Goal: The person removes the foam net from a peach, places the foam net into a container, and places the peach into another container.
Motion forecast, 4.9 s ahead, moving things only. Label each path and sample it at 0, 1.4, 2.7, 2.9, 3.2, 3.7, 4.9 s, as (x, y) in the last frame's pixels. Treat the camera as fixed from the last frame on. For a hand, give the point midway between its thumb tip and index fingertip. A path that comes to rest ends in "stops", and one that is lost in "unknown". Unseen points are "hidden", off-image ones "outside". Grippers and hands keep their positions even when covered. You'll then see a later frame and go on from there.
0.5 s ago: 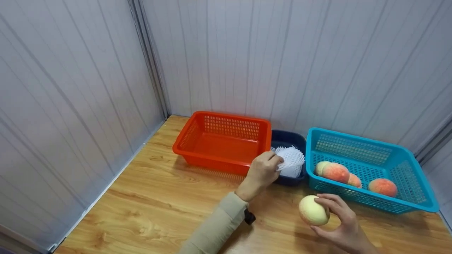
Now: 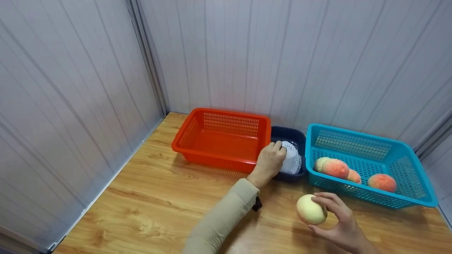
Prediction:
pale yellow peach: (311, 210) (313, 207) (346, 173) (355, 165) (367, 162) (377, 168) (375, 179)
left hand: (280, 149) (295, 174) (291, 175) (288, 181) (284, 188) (284, 196) (284, 200)
right hand: (308, 212) (309, 209) (344, 173) (351, 166) (364, 160) (374, 164) (373, 175)

